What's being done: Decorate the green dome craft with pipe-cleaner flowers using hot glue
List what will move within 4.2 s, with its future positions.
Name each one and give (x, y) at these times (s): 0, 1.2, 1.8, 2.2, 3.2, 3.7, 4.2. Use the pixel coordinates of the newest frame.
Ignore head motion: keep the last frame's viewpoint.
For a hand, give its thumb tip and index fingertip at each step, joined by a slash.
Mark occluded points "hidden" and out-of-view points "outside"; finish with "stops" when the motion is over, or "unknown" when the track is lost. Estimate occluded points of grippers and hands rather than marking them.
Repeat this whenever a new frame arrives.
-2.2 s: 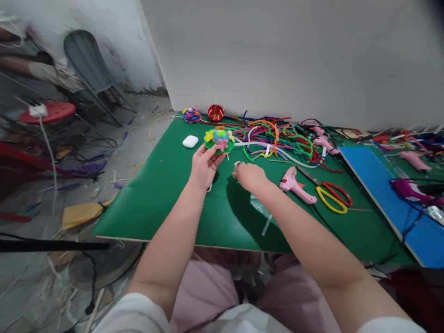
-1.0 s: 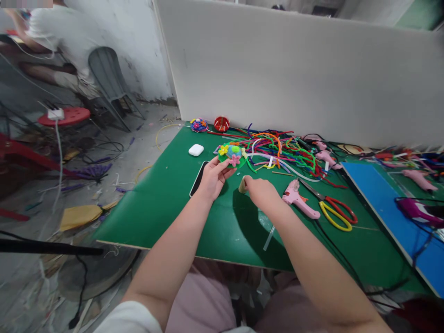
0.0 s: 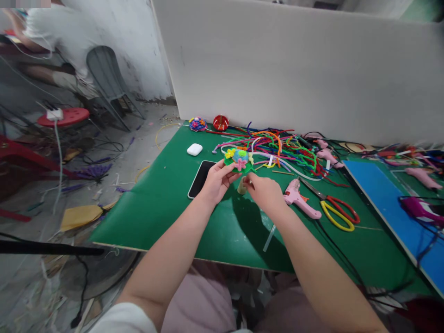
green dome craft with flowers: (239, 160) (284, 189) (285, 189) (285, 189) (280, 183) stops
small beige tube container: (243, 186) (259, 182) stops
left hand: (236, 165)/(236, 159) (283, 194)/(287, 193) (287, 195)/(286, 193) (286, 195)/(288, 192) (286, 200)/(282, 193) (289, 203)/(286, 197) (286, 207)/(288, 199)
right hand: (248, 183)/(248, 183) (295, 200)/(291, 195) (296, 202)/(294, 202) (296, 204)/(295, 200) (291, 205)/(291, 217) stops

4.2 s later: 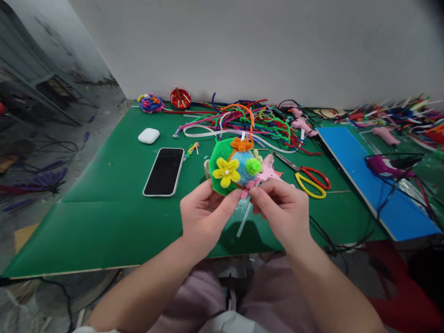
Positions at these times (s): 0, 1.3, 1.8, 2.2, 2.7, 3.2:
left hand: (241, 194)/(240, 184) (244, 193)/(242, 182) (228, 176)/(231, 174) (229, 182)/(233, 163) (232, 173)/(230, 159) (231, 175)/(231, 162)
right hand: (249, 191)/(253, 205) (250, 191)/(254, 207) (290, 175)/(274, 197) (301, 164)/(288, 182) (271, 189)/(278, 176) (270, 181)/(275, 173)

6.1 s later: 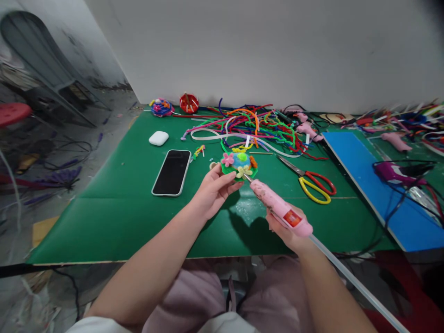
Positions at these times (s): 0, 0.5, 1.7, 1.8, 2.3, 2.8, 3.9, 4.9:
green dome craft with flowers: (239, 164) (238, 164) (194, 131) (195, 132) (203, 137) (211, 136) (222, 173) (227, 179)
small beige tube container: hidden hidden (212, 172) (215, 173) (236, 172) (240, 171) hidden hidden
left hand: (237, 174)/(235, 162) (238, 174)/(235, 160) (189, 140)/(187, 134) (191, 143)/(188, 137) (198, 148)/(195, 137) (206, 147)/(202, 139) (216, 182)/(217, 171) (221, 186)/(222, 174)

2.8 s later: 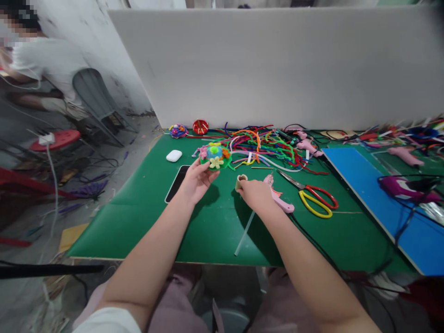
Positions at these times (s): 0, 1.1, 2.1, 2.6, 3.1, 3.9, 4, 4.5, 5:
green dome craft with flowers: (214, 154) (223, 184) (227, 189) (228, 190) (226, 189) (223, 187) (222, 186) (215, 185) (213, 191)
small beige tube container: (241, 183) hidden hidden hidden hidden hidden hidden (227, 186) hidden
left hand: (211, 163)/(208, 156) (218, 191)/(219, 182) (221, 195)/(223, 185) (223, 196)/(224, 185) (220, 194)/(222, 185) (216, 193)/(218, 184) (216, 192)/(217, 184) (209, 191)/(211, 185) (212, 197)/(215, 191)
right hand: (240, 189)/(242, 186) (245, 188)/(245, 183) (247, 193)/(243, 188) (250, 197)/(244, 193) (246, 194)/(243, 191) (245, 193)/(243, 193) (244, 191)/(243, 192) (237, 185)/(231, 181) (227, 195)/(216, 193)

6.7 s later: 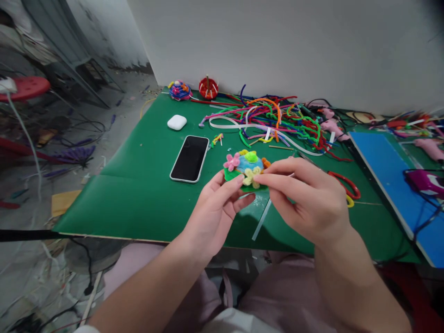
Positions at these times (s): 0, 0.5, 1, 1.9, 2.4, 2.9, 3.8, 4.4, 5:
green dome craft with flowers: (246, 170) (245, 169) (245, 170) (245, 166) (236, 167) (235, 164) (238, 160) (231, 159) (230, 160)
pink hot glue gun: (294, 160) (294, 160) (294, 160) (294, 160) (294, 160) (294, 160) (288, 175) (319, 158) (319, 170)
left hand: (243, 177)/(243, 169) (242, 177)/(243, 167) (244, 177)/(245, 165) (244, 176)/(242, 163) (219, 162)/(225, 164) (235, 172)/(233, 161) (238, 176)/(234, 165) (228, 168)/(226, 158) (227, 167)/(225, 160)
right hand: (275, 185)/(258, 181) (274, 186)/(256, 181) (277, 187)/(259, 183) (276, 190)/(254, 184) (310, 167)/(292, 158) (312, 163)/(298, 155) (290, 189)/(298, 183) (309, 180)/(309, 166) (319, 194)/(292, 187)

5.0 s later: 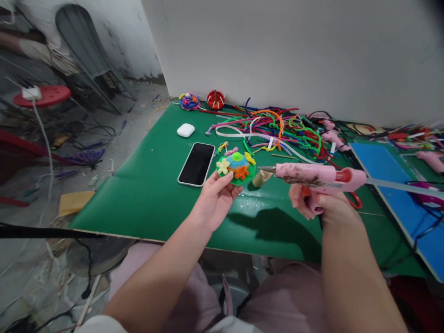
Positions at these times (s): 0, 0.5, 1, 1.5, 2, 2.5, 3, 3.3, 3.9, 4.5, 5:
pink hot glue gun: (316, 179) (307, 177) (301, 179) (300, 180) (299, 180) (299, 180) (298, 180) (298, 180) (302, 164) (287, 178) (288, 178)
right hand: (317, 200)/(292, 194) (305, 194)/(293, 201) (296, 195)/(291, 204) (294, 195)/(291, 205) (293, 197)/(291, 206) (292, 196)/(293, 206) (291, 196)/(294, 207) (290, 196)/(292, 206) (293, 180)/(301, 177) (286, 187)/(292, 179) (292, 179)/(294, 173)

